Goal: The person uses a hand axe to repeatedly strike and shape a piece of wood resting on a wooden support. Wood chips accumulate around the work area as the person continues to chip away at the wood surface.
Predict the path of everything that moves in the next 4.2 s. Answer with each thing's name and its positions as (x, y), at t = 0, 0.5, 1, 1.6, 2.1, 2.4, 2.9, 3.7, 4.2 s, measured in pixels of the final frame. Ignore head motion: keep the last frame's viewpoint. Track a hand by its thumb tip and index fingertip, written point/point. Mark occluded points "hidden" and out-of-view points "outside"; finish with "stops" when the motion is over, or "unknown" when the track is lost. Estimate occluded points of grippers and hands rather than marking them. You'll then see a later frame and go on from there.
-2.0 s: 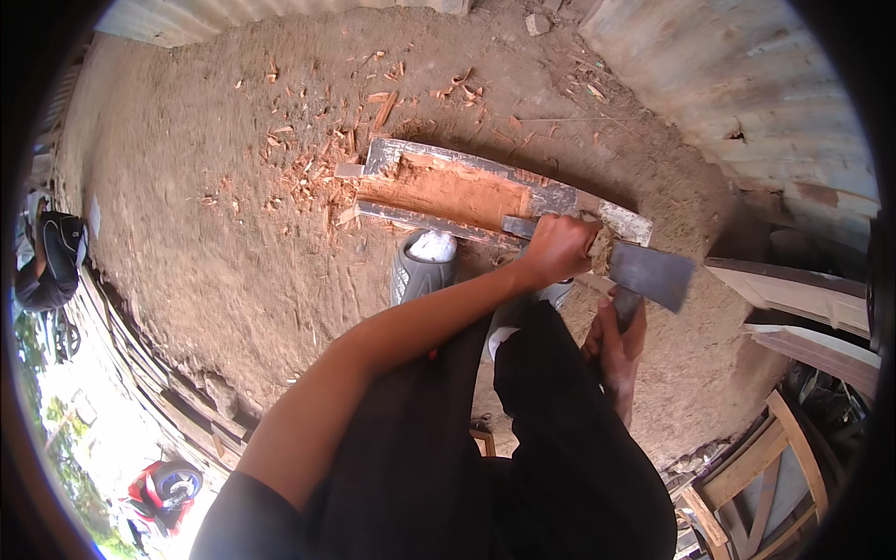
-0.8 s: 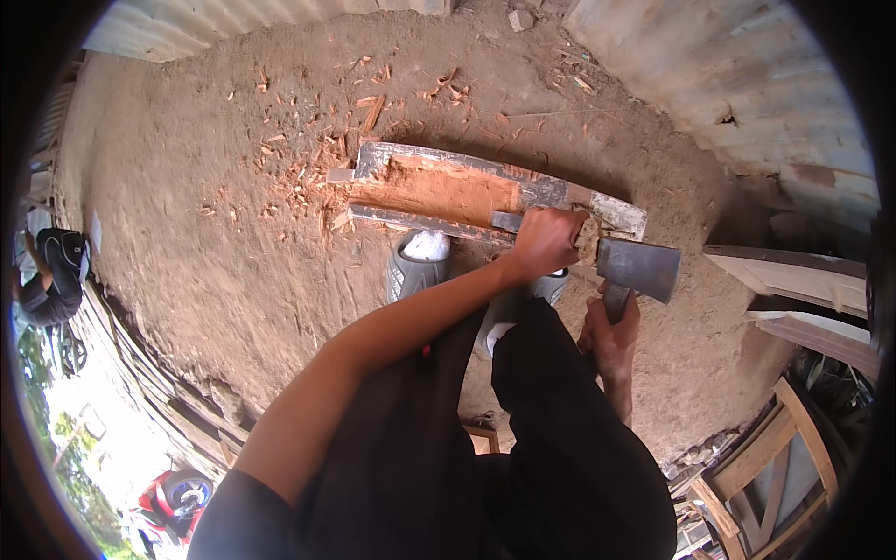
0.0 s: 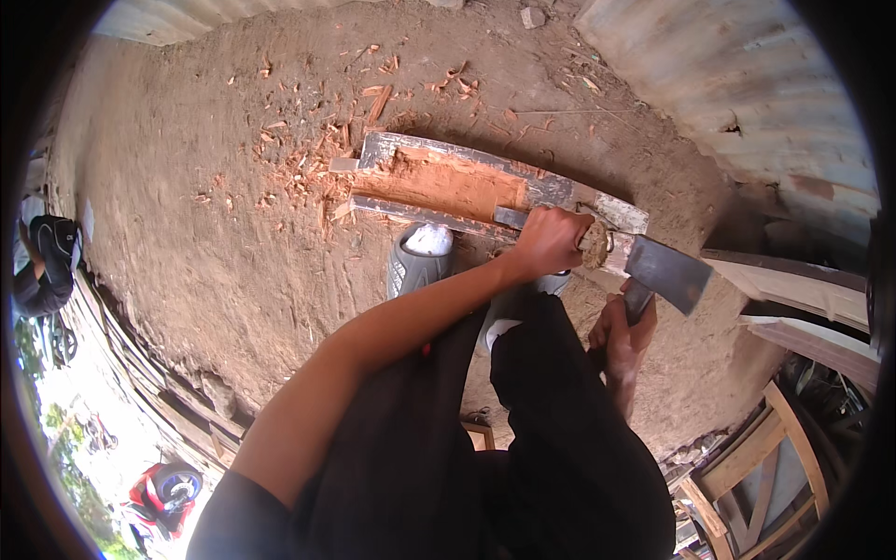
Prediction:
hand axe with dark handle: (657, 280) (628, 279) (652, 272) (638, 279) (650, 275) (642, 277) (641, 270) (623, 270) (629, 270)
chisel with frayed wooden handle: (515, 217) (512, 218) (506, 214) (518, 223) (511, 219) (509, 219) (504, 216) (487, 214) (497, 214)
left hand: (574, 248)/(575, 237) (571, 248)/(573, 237) (566, 247)/(568, 236) (572, 270)/(584, 249) (569, 242)/(578, 220) (568, 246)/(570, 234) (564, 245)/(566, 232) (556, 245)/(559, 230) (561, 238)/(563, 225)

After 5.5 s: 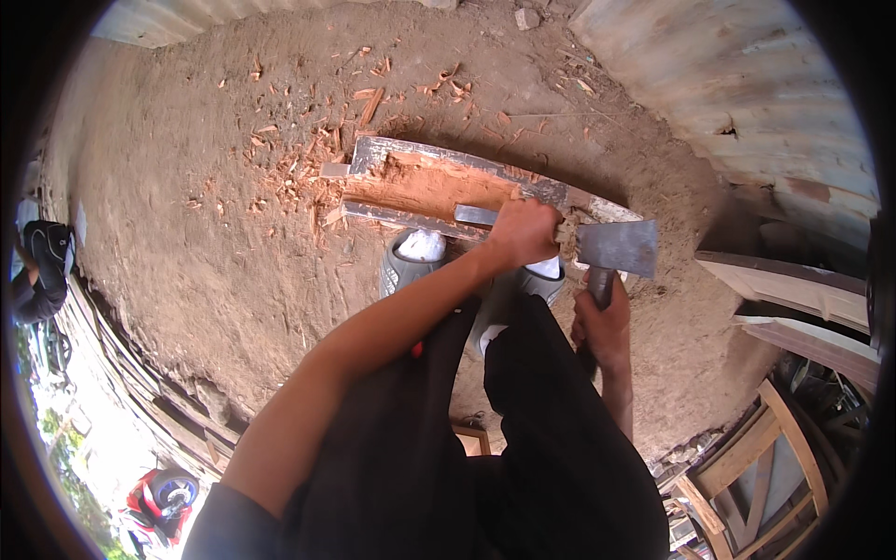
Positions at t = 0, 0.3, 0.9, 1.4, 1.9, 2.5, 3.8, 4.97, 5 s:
hand axe with dark handle: (610, 256) (602, 262) (626, 270) (660, 261) (617, 259) (610, 256) (630, 262) (631, 269) (631, 270)
chisel with frayed wooden handle: (482, 216) (479, 216) (494, 223) (491, 218) (483, 216) (479, 217) (478, 215) (461, 214) (462, 215)
left hand: (551, 243)/(549, 233) (545, 246)/(544, 235) (558, 252)/(561, 239) (561, 237)/(560, 224) (551, 232)/(551, 221) (548, 238)/(547, 227) (542, 255)/(547, 235) (540, 228)/(532, 217) (540, 230)/(530, 219)
right hand: (585, 295)/(593, 277) (576, 297)/(584, 283) (591, 304)/(599, 291) (605, 290)/(613, 274) (591, 294)/(598, 276) (582, 292)/(589, 278) (589, 296)/(598, 280) stops

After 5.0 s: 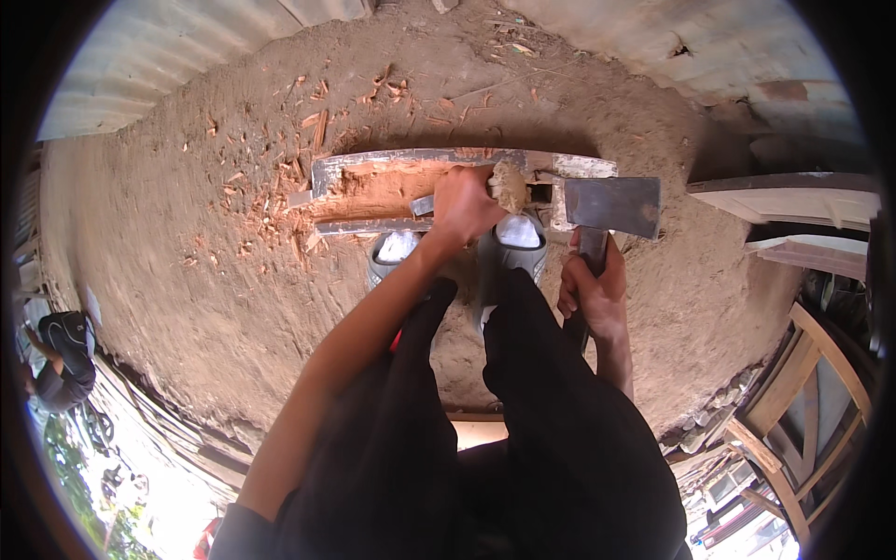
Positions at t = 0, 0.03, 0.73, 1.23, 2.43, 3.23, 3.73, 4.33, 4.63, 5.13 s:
hand axe with dark handle: (605, 216) (605, 217) (579, 208) (556, 199) (572, 195) (588, 205) (575, 213) (588, 206) (594, 196) (541, 203)
chisel with frayed wooden handle: (426, 204) (427, 205) (423, 201) (416, 202) (414, 202) (426, 205) (418, 202) (420, 201) (413, 202) (402, 202)
left hand: (507, 198)/(496, 189) (507, 199)/(495, 191) (497, 200)/(489, 188) (499, 198)/(489, 188) (498, 205)/(485, 192) (496, 214)/(496, 197) (490, 205)/(488, 194) (492, 203)/(488, 193) (484, 202)/(481, 193) (474, 195)/(475, 183)
right hand: (566, 259)/(572, 241) (569, 260)/(575, 242) (547, 252)/(552, 237) (540, 252)/(544, 235) (544, 241)/(549, 221) (557, 250)/(561, 233) (534, 255)/(541, 239) (540, 244)/(542, 230) (550, 233)/(554, 221) (521, 244)/(524, 229)

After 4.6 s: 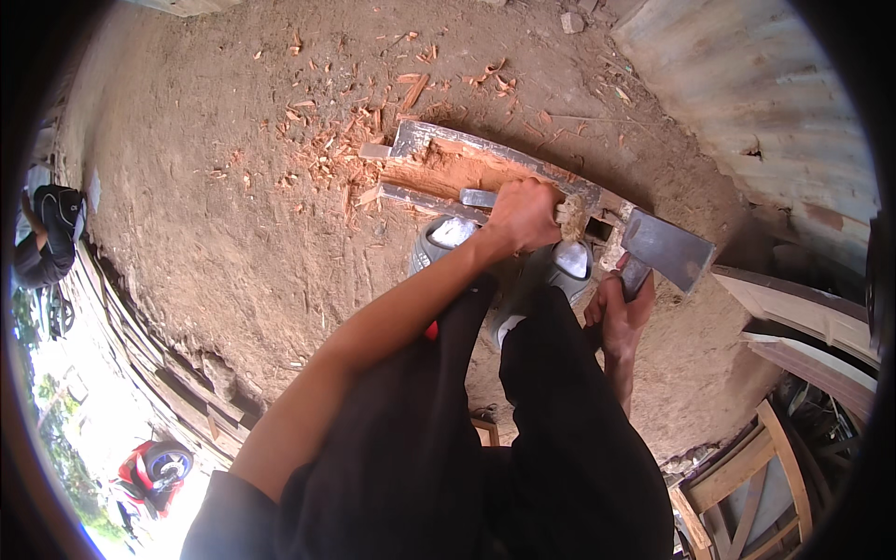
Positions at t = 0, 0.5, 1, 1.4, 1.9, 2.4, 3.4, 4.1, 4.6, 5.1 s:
hand axe with dark handle: (655, 255) (606, 244) (636, 255) (629, 266) (665, 272) (618, 264) (641, 252) (626, 238) (653, 238) (625, 235)
chisel with frayed wooden handle: (483, 199) (473, 194) (469, 193) (462, 193) (497, 203) (494, 203) (492, 200) stops
left hand: (551, 224)/(549, 214) (545, 214)/(547, 203) (540, 214)/(541, 200) (532, 213)/(528, 202) (563, 224)/(563, 214) (562, 238)/(562, 219) (558, 230)/(554, 217) (557, 217)/(558, 206) stops
right hand: (608, 273)/(614, 264) (577, 274)/(582, 261) (578, 268)/(585, 262) (578, 278)/(582, 273) (612, 294)/(620, 280) (589, 292)/(595, 280) (600, 280)/(607, 266) (599, 272)/(607, 260) (604, 265)/(614, 251) (601, 273)/(606, 257)

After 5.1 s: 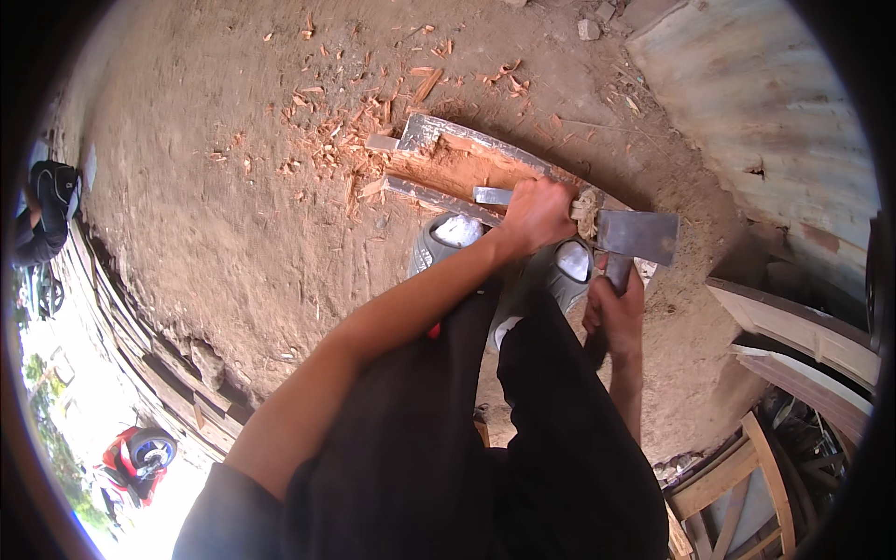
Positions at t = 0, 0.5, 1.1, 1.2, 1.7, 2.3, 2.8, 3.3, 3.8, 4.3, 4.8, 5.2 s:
hand axe with dark handle: (629, 244) (648, 241) (651, 252) (623, 243) (643, 241) (615, 241) (618, 240) (608, 248) (667, 265) (667, 270) (669, 266) (679, 270)
left hand: (564, 219)/(564, 207) (562, 220)/(560, 209) (563, 224)/(560, 213) (561, 225)/(558, 213) (560, 226)/(557, 213) (559, 219)/(555, 208) (548, 225)/(544, 213) (543, 217)/(540, 204) (561, 241)/(565, 226) (565, 229)/(563, 217) stops
right hand: (603, 279)/(609, 264) (613, 277)/(620, 261) (605, 276)/(615, 261) (597, 283)/(605, 266) (607, 279)/(615, 262) (589, 278)/(595, 262) (598, 277)/(600, 264) (588, 286)/(594, 274) (636, 298)/(639, 282) (639, 306)/(640, 288) (641, 305)/(641, 287) (638, 286)/(636, 281)

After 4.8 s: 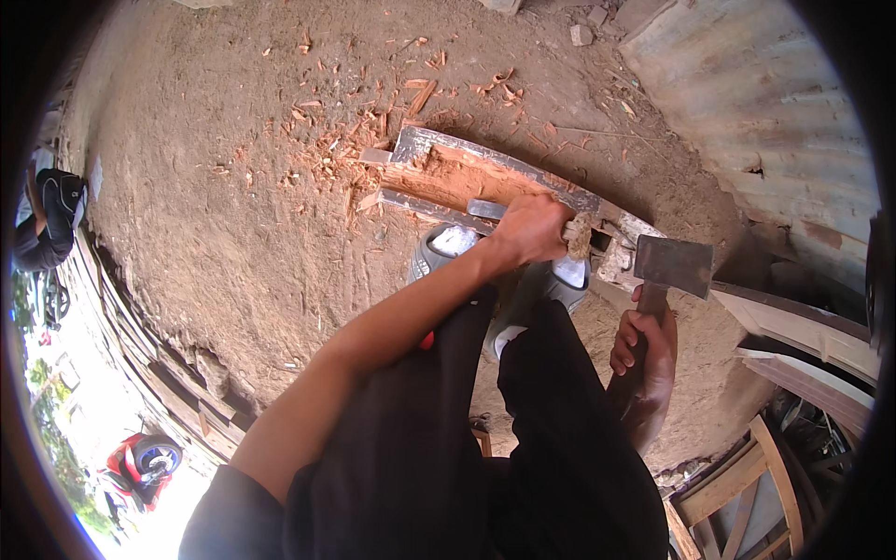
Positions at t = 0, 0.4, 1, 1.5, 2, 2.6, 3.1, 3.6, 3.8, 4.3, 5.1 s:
hand axe with dark handle: (665, 272) (676, 275) (652, 264) (671, 262) (609, 239) (612, 244) (626, 244) (611, 253) (639, 253) (662, 255) (622, 246)
chisel with frayed wooden handle: (491, 210) (490, 210) (480, 206) (479, 204) (477, 202) (480, 204) (474, 202) (479, 202) (476, 203) (471, 202) (467, 200)
left hand: (565, 241)/(560, 226) (563, 236)/(554, 223) (564, 224)/(554, 206) (551, 223)/(548, 211) (553, 224)/(548, 205) (546, 228)/(547, 216) (544, 226)/(543, 214) (545, 228)/(544, 215) (542, 231)/(541, 219) (537, 231)/(541, 216) (536, 230)/(540, 211)
right hand: (638, 311)/(637, 293) (634, 293)/(632, 288) (626, 275)/(613, 280) (624, 263)/(613, 272) (588, 259)/(586, 268) (599, 256)/(591, 268) (604, 258)/(598, 273) (587, 268)/(581, 277) (611, 264)/(602, 275) (631, 263)/(619, 274) (601, 264)/(596, 272)

